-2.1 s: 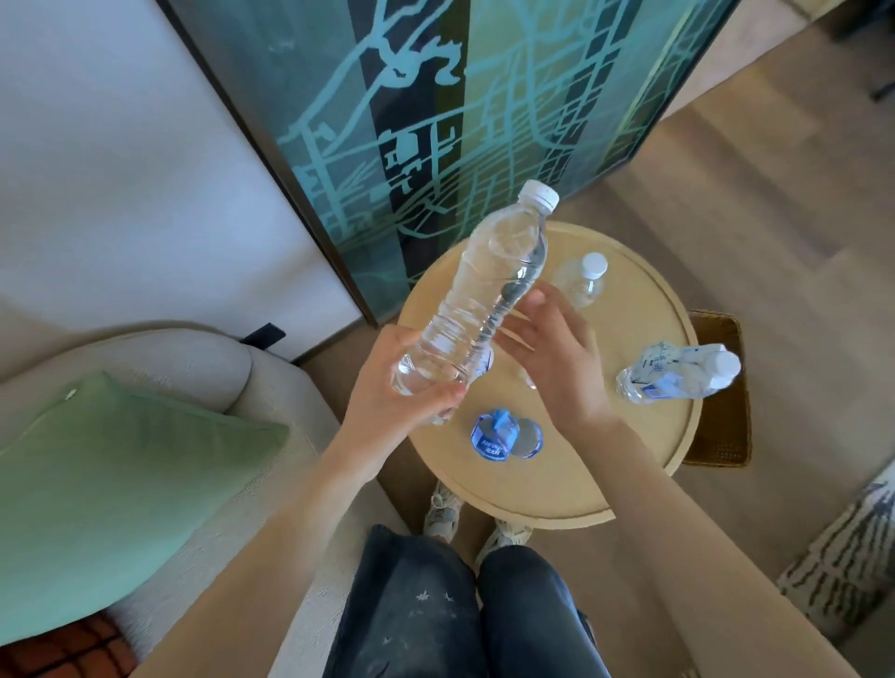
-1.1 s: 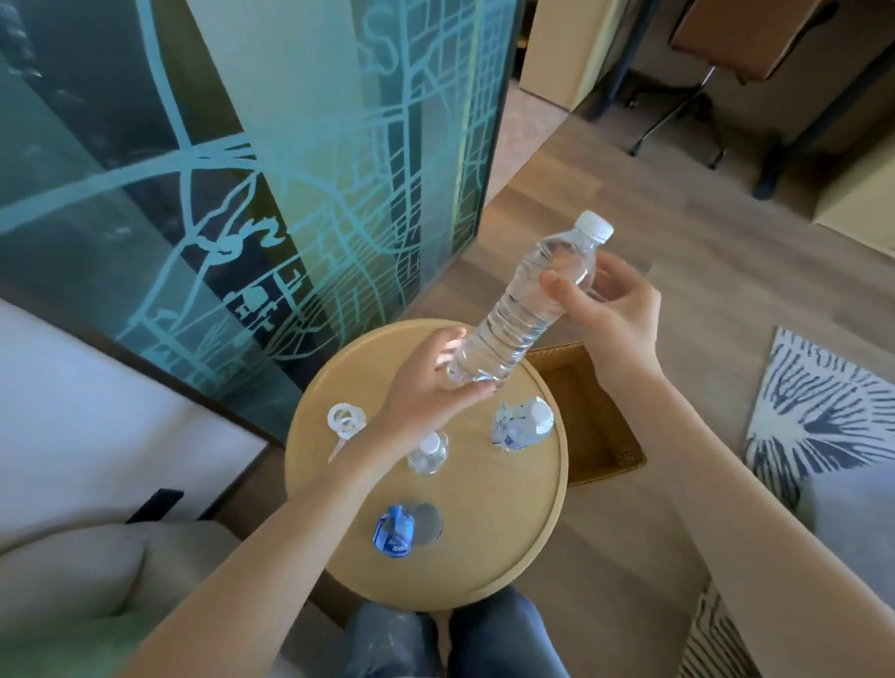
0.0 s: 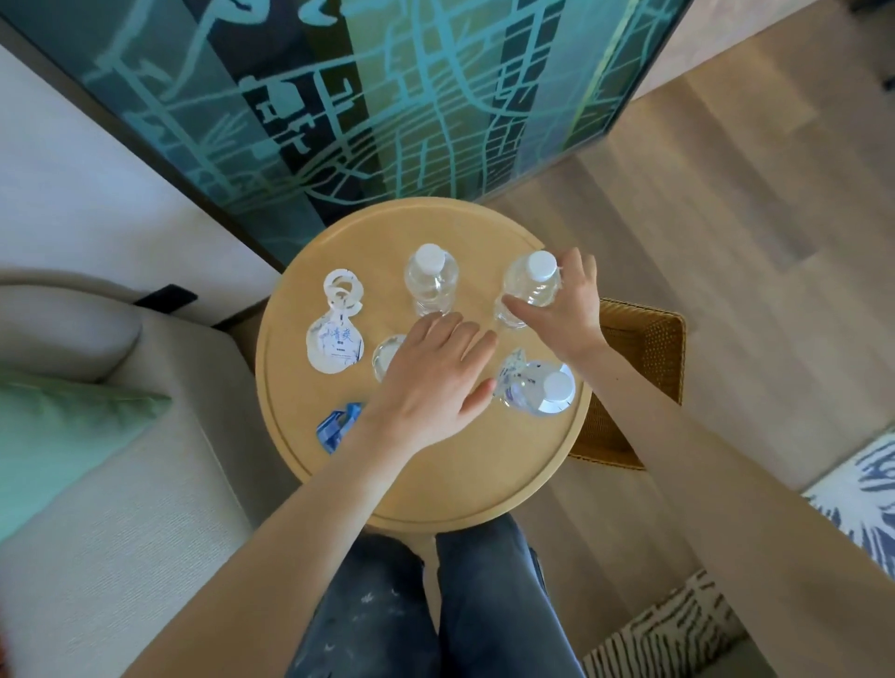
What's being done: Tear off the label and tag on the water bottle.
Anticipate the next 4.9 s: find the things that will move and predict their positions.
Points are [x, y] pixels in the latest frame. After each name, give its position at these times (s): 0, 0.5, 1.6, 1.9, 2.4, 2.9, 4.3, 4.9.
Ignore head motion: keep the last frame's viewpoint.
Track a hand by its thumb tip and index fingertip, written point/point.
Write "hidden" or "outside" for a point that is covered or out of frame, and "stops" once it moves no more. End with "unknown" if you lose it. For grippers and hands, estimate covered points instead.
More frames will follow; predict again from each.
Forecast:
clear water bottle: [537, 386] [537, 386] [600, 393] [829, 314] hidden hidden hidden [256, 199]
white hang tag: [512, 375] [512, 375] [574, 359] [816, 170] hidden hidden hidden [433, 191]
blue plastic bottle label: hidden hidden [561, 424] [755, 448] hidden hidden hidden [170, 300]
left hand: [484, 376]/[479, 340] [478, 391]/[470, 357] [499, 403]/[489, 373] [571, 407]/[556, 320] unknown
right hand: [499, 297]/[538, 259] [570, 310]/[587, 277] [559, 413]/[618, 375] [783, 343]/[847, 233] unknown

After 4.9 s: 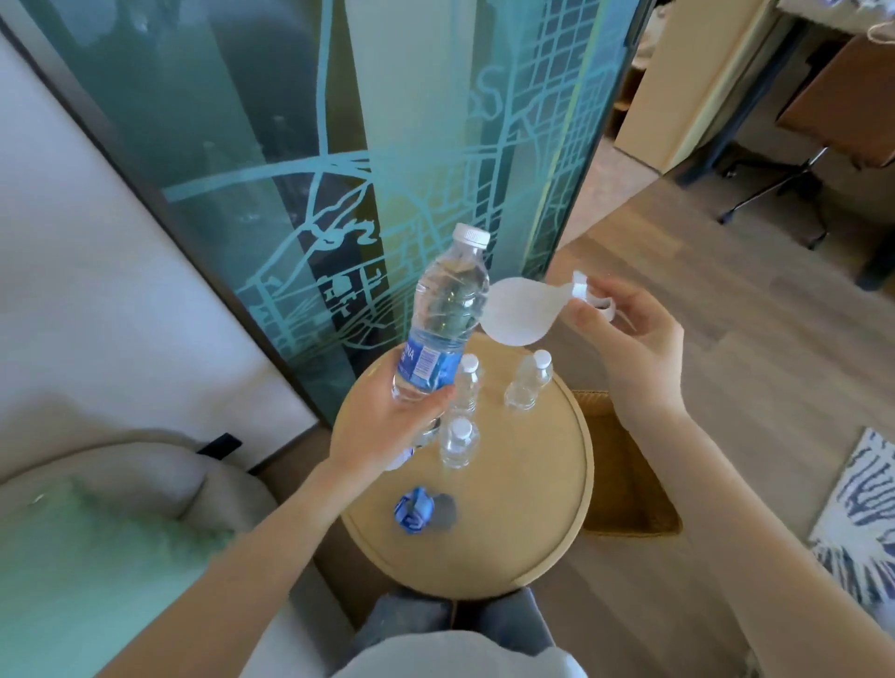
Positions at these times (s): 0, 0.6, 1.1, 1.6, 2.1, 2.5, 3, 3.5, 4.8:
clear water bottle: [442, 326] [295, 377] [327, 409] [335, 404] [383, 295] [532, 193] [651, 161] [643, 147] [590, 183]
white hang tag: [529, 309] [363, 416] [395, 453] [400, 459] stops
blue plastic bottle label: [428, 362] [291, 407] [321, 432] [328, 426] [374, 326] [516, 228] [635, 185] [635, 174] [578, 222]
left hand: [452, 384]/[435, 366] [313, 424]/[299, 425] [338, 448]/[327, 438] [344, 441]/[332, 430] [395, 352]/[389, 333] [532, 269]/[532, 243] [637, 256]/[657, 199] [664, 247]/[668, 186] [602, 284]/[584, 235]
right hand: [574, 300]/[589, 281] [381, 376]/[384, 387] [397, 414]/[411, 418] [395, 390]/[396, 384] [404, 263]/[394, 261] [556, 114]/[531, 130] [707, 50]/[648, 87] [725, 124]/[724, 150] [632, 207]/[619, 235]

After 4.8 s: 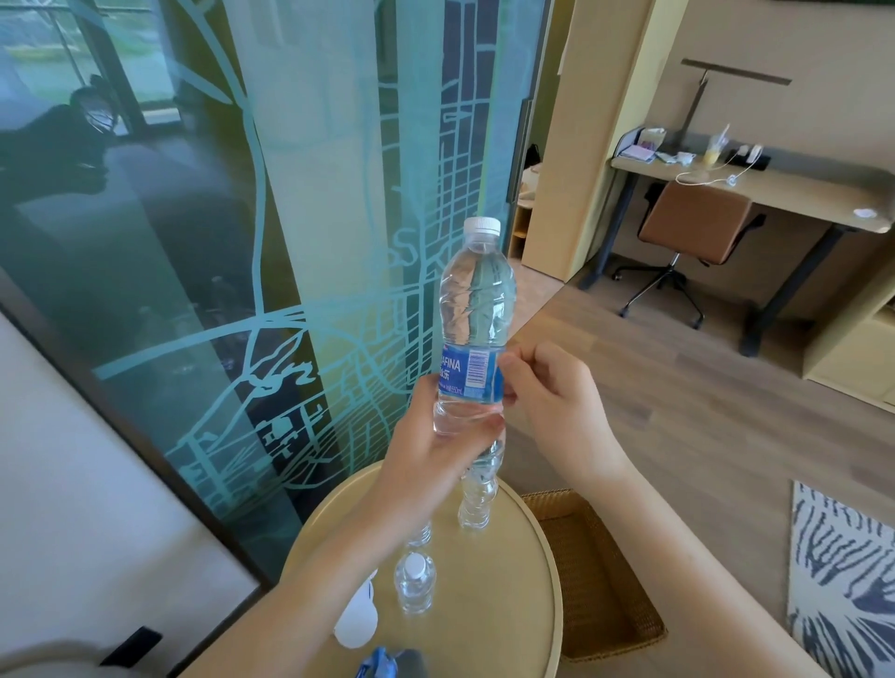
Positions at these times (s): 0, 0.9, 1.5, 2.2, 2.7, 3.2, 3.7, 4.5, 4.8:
clear water bottle: [474, 343] [476, 341] [480, 339] [488, 349] [481, 346] [483, 352] [511, 356] [531, 359] [534, 360]
blue plastic bottle label: [471, 372] [475, 369] [477, 368] [484, 379] [491, 371] [486, 381] [513, 386] [525, 381] [528, 386]
left hand: [498, 419]/[478, 380] [491, 418]/[481, 388] [495, 420]/[482, 391] [501, 437]/[483, 406] [495, 438]/[486, 404] [497, 439]/[490, 410] [519, 448]/[505, 411] [499, 365]/[496, 335] [491, 363]/[498, 372]
right hand: [509, 356]/[503, 380] [516, 360]/[512, 383] [528, 362]/[512, 370] [532, 364]/[529, 386] [556, 353]/[546, 356] [550, 308]/[534, 304] [510, 305]/[511, 309] [534, 299]/[531, 313] [536, 301]/[533, 313]

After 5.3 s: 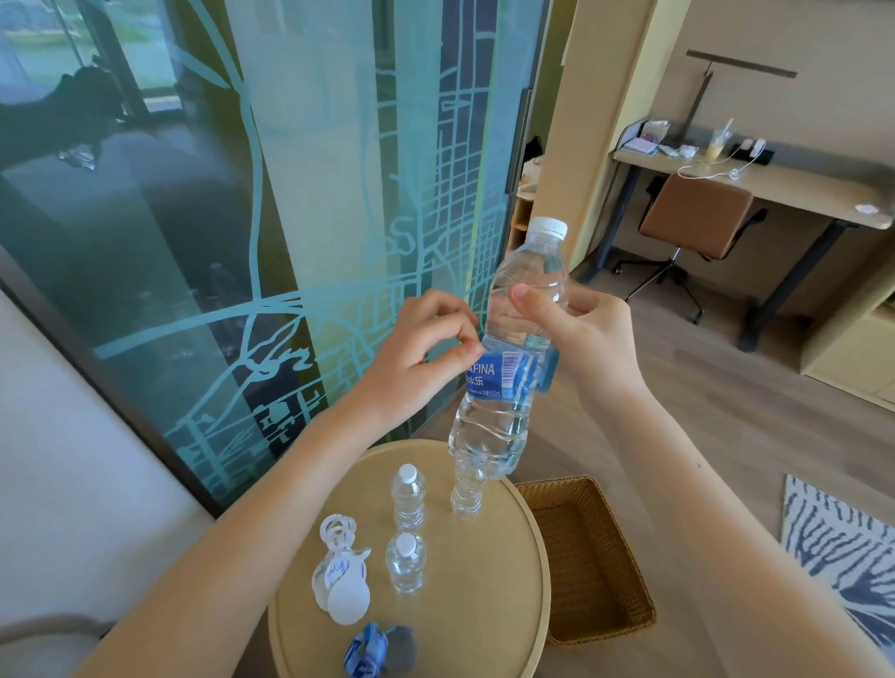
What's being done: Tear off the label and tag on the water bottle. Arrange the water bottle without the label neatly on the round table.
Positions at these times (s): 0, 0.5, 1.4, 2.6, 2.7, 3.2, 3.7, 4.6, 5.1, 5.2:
clear water bottle: [510, 347] [517, 334] [524, 338] [541, 356] [536, 361] [518, 367] [508, 395] [458, 525] [463, 547] [463, 548]
blue plastic bottle label: [506, 372] [513, 359] [515, 360] [465, 361] [461, 364] [431, 365] [424, 415] [336, 556] [364, 627] [365, 630]
left hand: [479, 349]/[474, 363] [516, 360]/[494, 350] [528, 370]/[516, 365] [434, 334]/[437, 346] [424, 338]/[430, 348] [383, 356]/[392, 357] [377, 390]/[378, 390] [310, 559]/[301, 557] [341, 634]/[332, 630] [347, 639]/[335, 636]
right hand: [512, 287]/[515, 299] [513, 279]/[518, 294] [518, 281]/[523, 301] [555, 303]/[538, 312] [554, 307]/[531, 316] [531, 327]/[508, 326] [502, 373]/[506, 353] [441, 532]/[471, 511] [447, 551]/[481, 528] [446, 552]/[480, 530]

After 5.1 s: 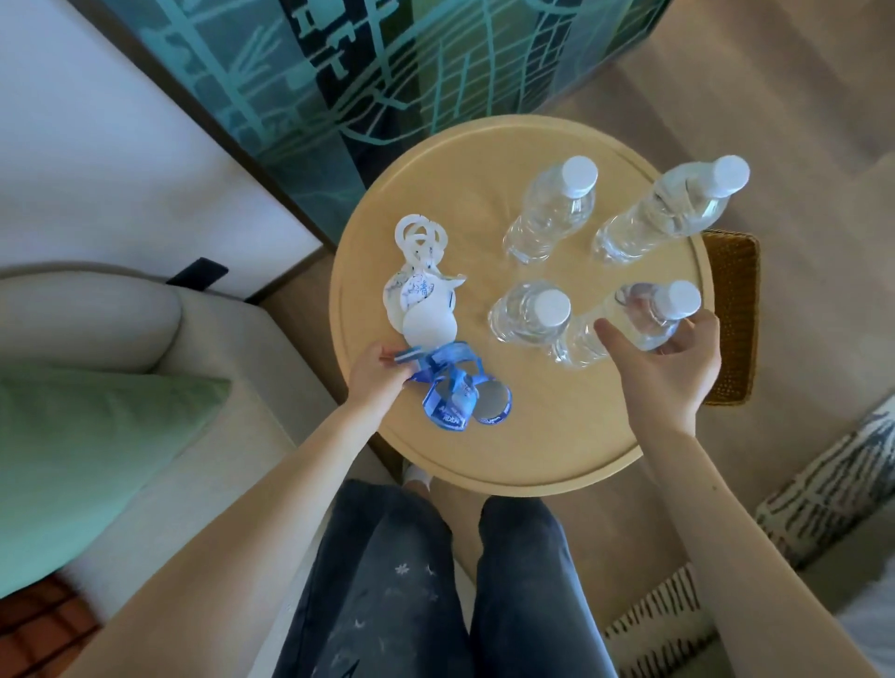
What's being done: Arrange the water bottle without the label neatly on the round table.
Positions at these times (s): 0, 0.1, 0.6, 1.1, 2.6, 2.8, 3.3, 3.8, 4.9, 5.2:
clear water bottle: [529, 313] [529, 313] [529, 313] [529, 315] outside outside outside [571, 53] [581, 87] [581, 87]
clear water bottle: [625, 323] [626, 325] [607, 342] [608, 342] outside outside [710, 19] [628, 110] [629, 125] [629, 125]
left hand: [418, 366]/[407, 358] [425, 373]/[411, 367] [443, 318]/[441, 287] [544, 361]/[536, 270] outside outside outside [564, 84]/[597, 18] [594, 23]/outside [583, 181]/[600, 88]
right hand: [600, 324]/[663, 303] [599, 327]/[663, 306] [571, 358]/[640, 321] [571, 372]/[644, 304] outside outside [682, 10]/outside [598, 105]/[661, 103] [648, 76]/[747, 19] [701, 180]/[852, 108]

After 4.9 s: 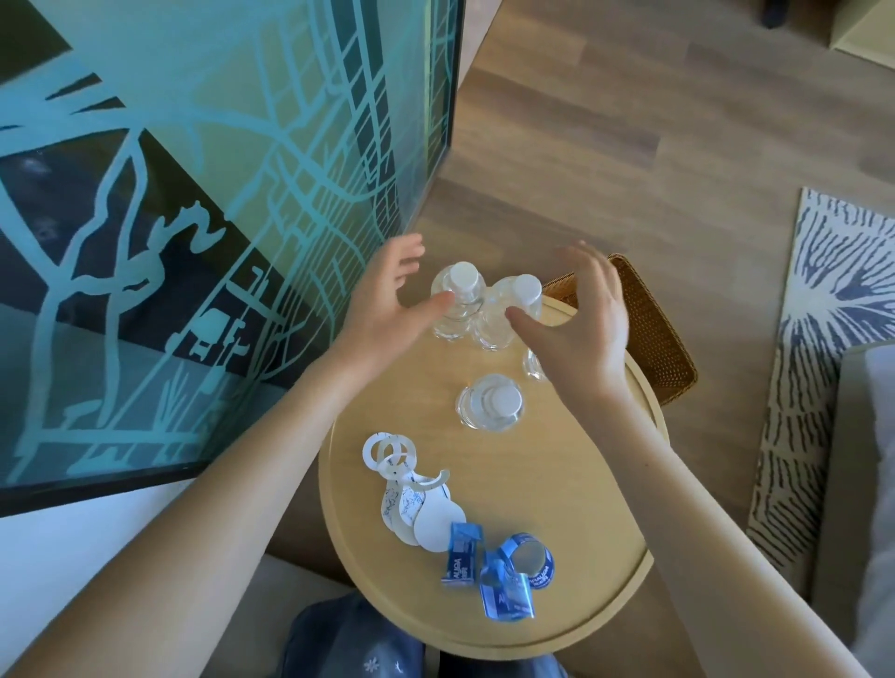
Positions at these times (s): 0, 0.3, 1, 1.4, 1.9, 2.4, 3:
clear water bottle: [534, 363] [534, 363] [596, 355] [665, 376] [647, 358] [631, 346] [629, 342]
clear water bottle: [491, 403] [491, 403] [507, 394] [588, 355] [582, 325] [575, 323] [575, 321]
left hand: [454, 298]/[422, 240] [518, 419]/[485, 336] [530, 422]/[509, 375] [604, 390]/[595, 338] [596, 359]/[582, 310] [586, 356]/[574, 305] [583, 353]/[563, 293]
right hand: [512, 314]/[554, 255] [595, 371]/[657, 291] [586, 374]/[612, 328] [654, 396]/[685, 347] [636, 375]/[662, 332] [618, 363]/[646, 319] [611, 361]/[646, 316]

